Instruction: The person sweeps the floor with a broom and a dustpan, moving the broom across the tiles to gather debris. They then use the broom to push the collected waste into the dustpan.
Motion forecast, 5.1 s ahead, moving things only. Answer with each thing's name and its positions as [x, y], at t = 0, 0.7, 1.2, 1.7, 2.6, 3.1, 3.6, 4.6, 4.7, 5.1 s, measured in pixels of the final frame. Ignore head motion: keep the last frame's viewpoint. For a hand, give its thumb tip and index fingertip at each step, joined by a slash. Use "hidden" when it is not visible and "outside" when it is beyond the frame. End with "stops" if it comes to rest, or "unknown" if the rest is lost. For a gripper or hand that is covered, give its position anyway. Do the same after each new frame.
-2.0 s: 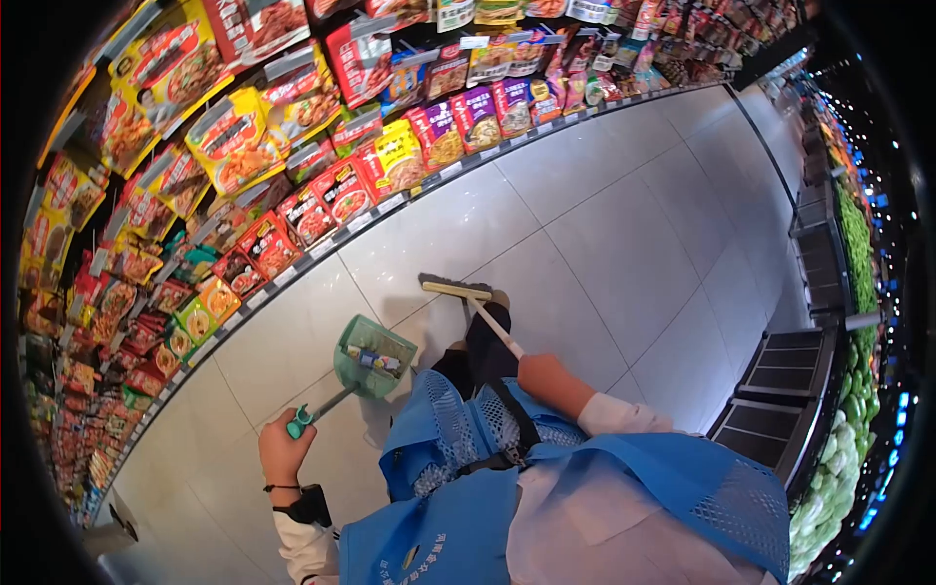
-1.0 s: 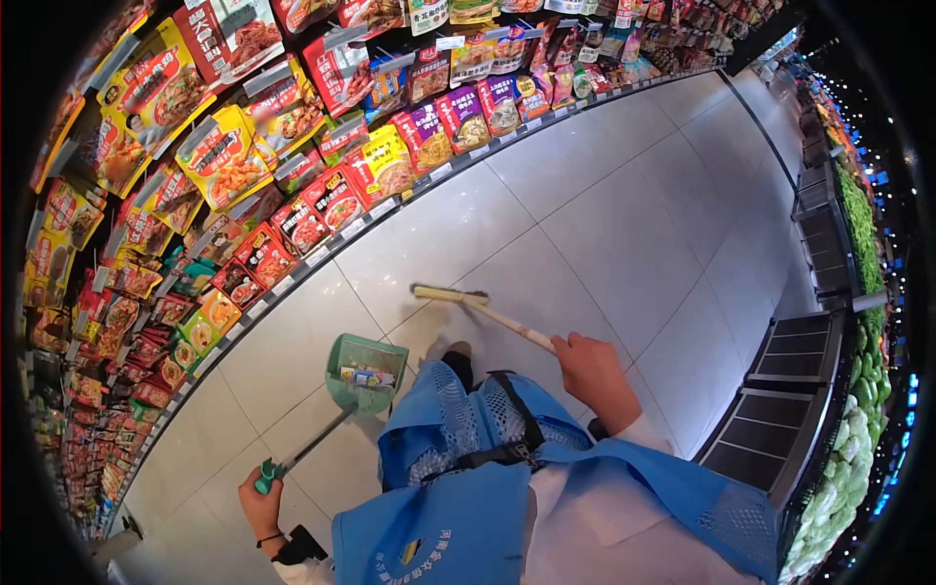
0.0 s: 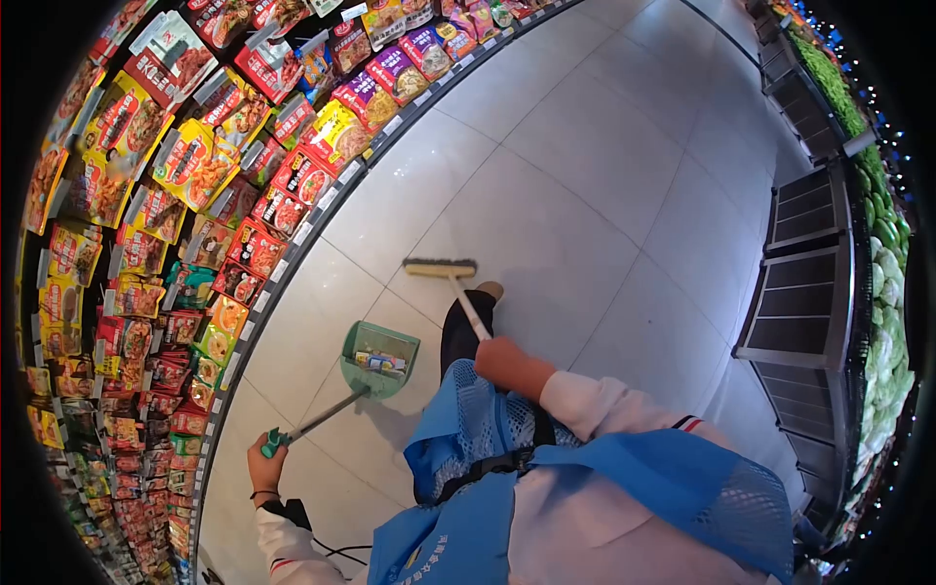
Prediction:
yellow broom with pale handle: [461, 294] [466, 370] [487, 248] [521, 187] [394, 242] [334, 152] [411, 169] [336, 297] [338, 284] [376, 226]
green long-handled dustpan: [376, 364] [381, 382] [376, 368] [355, 346] [322, 340] [302, 296] [295, 289] [292, 322] stops
left hand: [283, 446]/[279, 435] [291, 456]/[283, 452] [289, 453]/[281, 445] [294, 455]/[286, 446] [286, 446]/[277, 438] [271, 390]/[263, 384] [261, 367]/[257, 363] stops
right hand: [493, 368]/[492, 365] [556, 389]/[549, 381] [588, 311]/[586, 306] [557, 233]/[553, 239] [479, 248]/[480, 251] [452, 110]/[445, 109] [473, 188]/[479, 184] [450, 296]/[439, 287] [454, 293]/[449, 283] [457, 264]/[457, 254]

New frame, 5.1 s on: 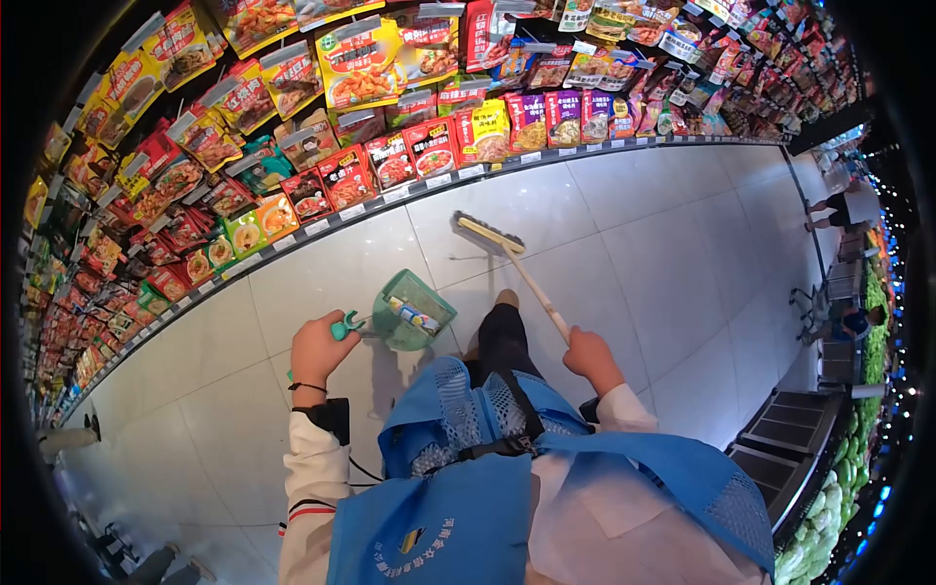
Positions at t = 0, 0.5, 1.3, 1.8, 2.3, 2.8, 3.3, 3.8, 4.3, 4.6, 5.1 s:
yellow broom with pale handle: [522, 271] [460, 299] [442, 340] [492, 363] [475, 285] [440, 313] [435, 310] [438, 315] [434, 308] [433, 303] [427, 294]
green long-handled dustpan: [407, 316] [404, 311] [408, 312] [420, 312] [399, 305] [388, 297] [391, 294] [393, 300] [386, 295] [381, 288] [379, 285]
left hand: [355, 334]/[344, 325] [351, 327]/[340, 321] [353, 331]/[341, 324] [353, 332]/[341, 323] [343, 340]/[332, 339] [354, 336]/[339, 333] [360, 307]/[345, 310] [375, 301]/[361, 299] [365, 301]/[353, 302] stops
right hand: [572, 350]/[573, 340] [571, 390]/[566, 381] [555, 412]/[551, 401] [610, 439]/[604, 424] [560, 400]/[559, 400] [541, 401]/[540, 389] [528, 400]/[533, 389] [526, 391]/[528, 388] [525, 384]/[529, 381] [531, 383]/[537, 382] [532, 382]/[538, 379]

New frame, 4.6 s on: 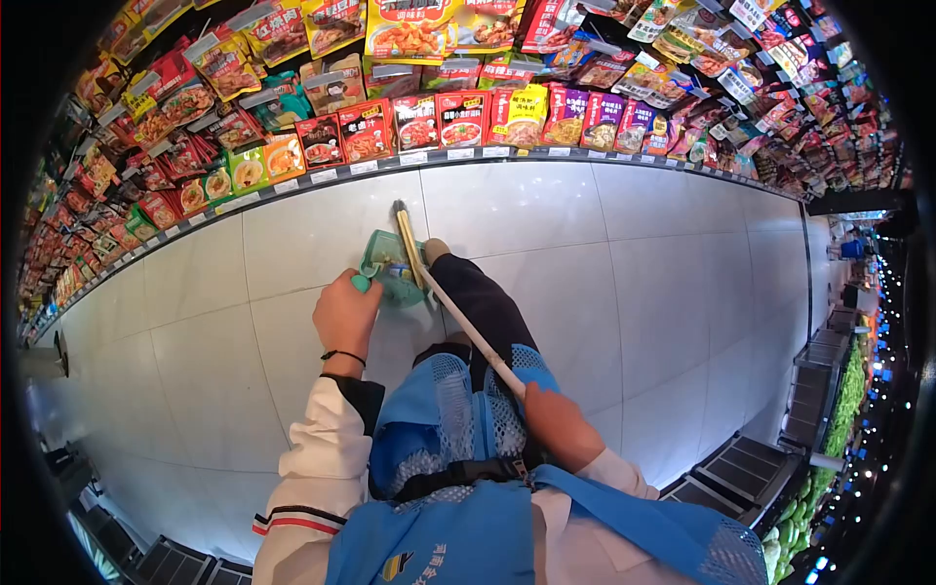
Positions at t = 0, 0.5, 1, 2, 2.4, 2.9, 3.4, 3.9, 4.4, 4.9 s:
yellow broom with pale handle: [442, 295] [439, 286] [434, 286] [426, 298] [412, 270] [436, 338] [467, 352] [447, 298] [462, 320] [477, 326]
green long-handled dustpan: [390, 271] [388, 267] [384, 267] [389, 279] [387, 283] [394, 282] [399, 285] stops
right hand: [528, 401]/[533, 400] [531, 402]/[537, 399] [530, 397]/[534, 393] [548, 403]/[546, 392] [534, 399]/[529, 381] [543, 423]/[541, 408] [594, 453]/[587, 433] [540, 421]/[538, 413] [550, 429]/[558, 427] [590, 443]/[592, 439]

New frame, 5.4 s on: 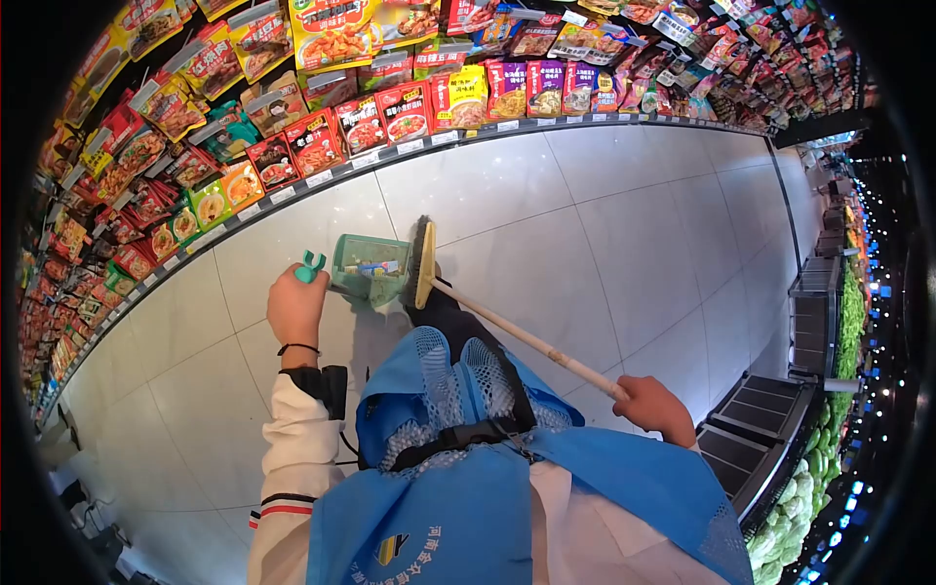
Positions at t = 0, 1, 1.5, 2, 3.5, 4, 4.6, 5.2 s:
yellow broom with pale handle: [475, 307] [480, 315] [506, 296] [438, 295] [455, 298] [475, 329] [552, 274] [550, 346]
green long-handled dustpan: [367, 273] [369, 274] [371, 271] [370, 276] [375, 278] [381, 276] [390, 271] [379, 264]
right hand: [618, 407]/[619, 401] [597, 415]/[599, 414] [604, 415]/[604, 414] [541, 390]/[545, 385] [560, 401]/[562, 393] [596, 415]/[597, 408] [637, 411]/[640, 405] [618, 381]/[620, 368]

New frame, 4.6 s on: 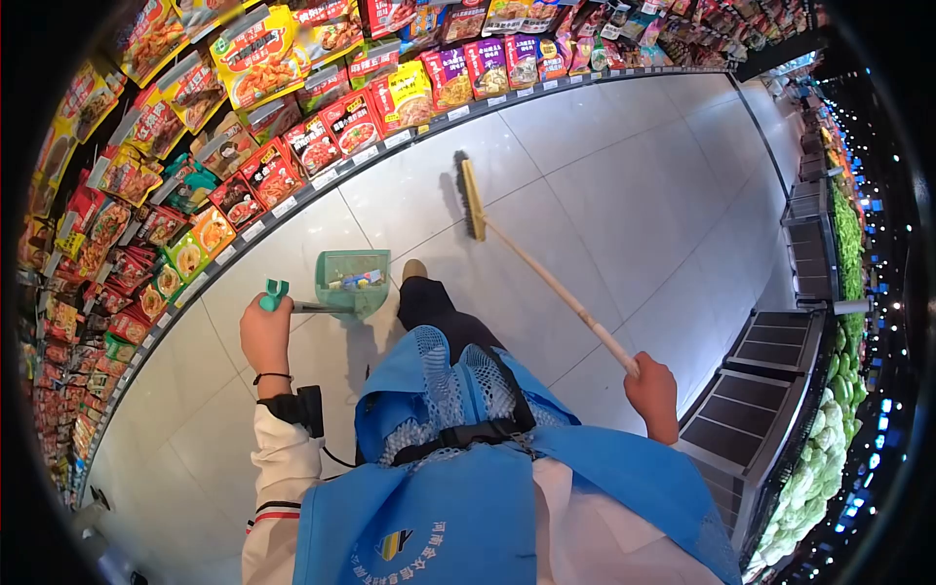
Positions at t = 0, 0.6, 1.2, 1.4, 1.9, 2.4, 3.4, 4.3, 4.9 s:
yellow broom with pale handle: [516, 252] [529, 325] [503, 275] [507, 268] [563, 194] [552, 187] [474, 238] [547, 222] [546, 179]
green long-handled dustpan: [350, 285] [337, 280] [337, 268] [337, 263] [349, 237] [369, 215] [365, 237] [369, 257] [382, 224]
right hand: [633, 376]/[636, 369] [607, 349]/[608, 334] [582, 308]/[575, 292] [604, 304]/[601, 280] [588, 232]/[589, 232] [566, 228]/[565, 226] [566, 332]/[569, 328] [606, 311]/[607, 292] [575, 245]/[574, 249]

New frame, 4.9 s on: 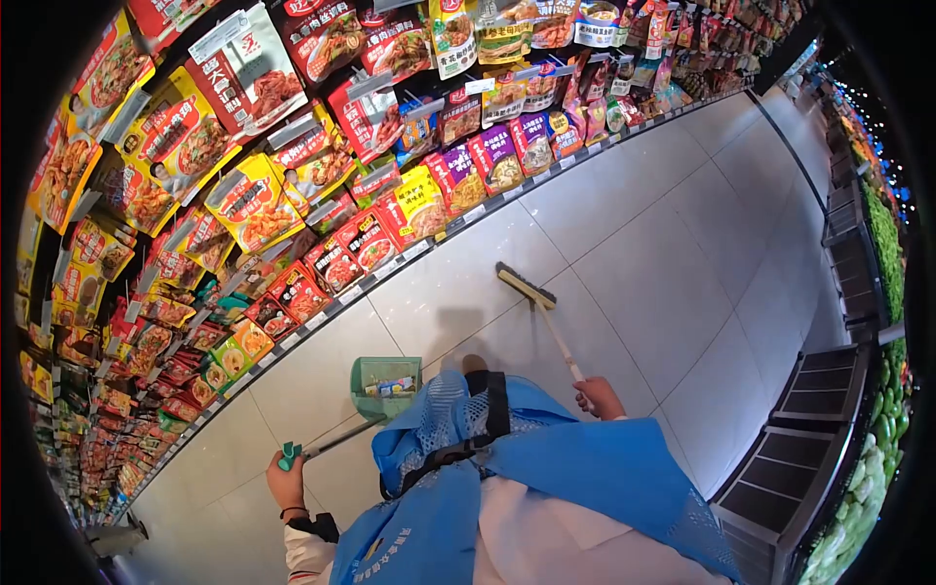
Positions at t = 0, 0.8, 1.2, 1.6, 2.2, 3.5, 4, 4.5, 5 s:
yellow broom with pale handle: [547, 316] [478, 264] [428, 314] [399, 319] [441, 272] [468, 287] [511, 283] [507, 316] [453, 300]
green long-handled dustpan: [383, 390] [376, 371] [380, 367] [377, 369] [371, 370] [374, 380] [381, 383] [364, 408] [319, 412]
left hand: [300, 457]/[291, 456] [303, 450]/[291, 451] [306, 449]/[296, 450] [303, 448]/[293, 451] [301, 449]/[291, 452] [318, 456]/[308, 458] [309, 466]/[299, 471] [291, 488]/[287, 497] [267, 493]/[262, 498]
right hand: [575, 386]/[576, 388] [517, 320]/[520, 326] [490, 356]/[493, 360] [464, 354]/[468, 354] [513, 309]/[521, 312] [539, 333]/[547, 335] [564, 348]/[569, 355] [578, 381]/[586, 385] [531, 352]/[542, 353]

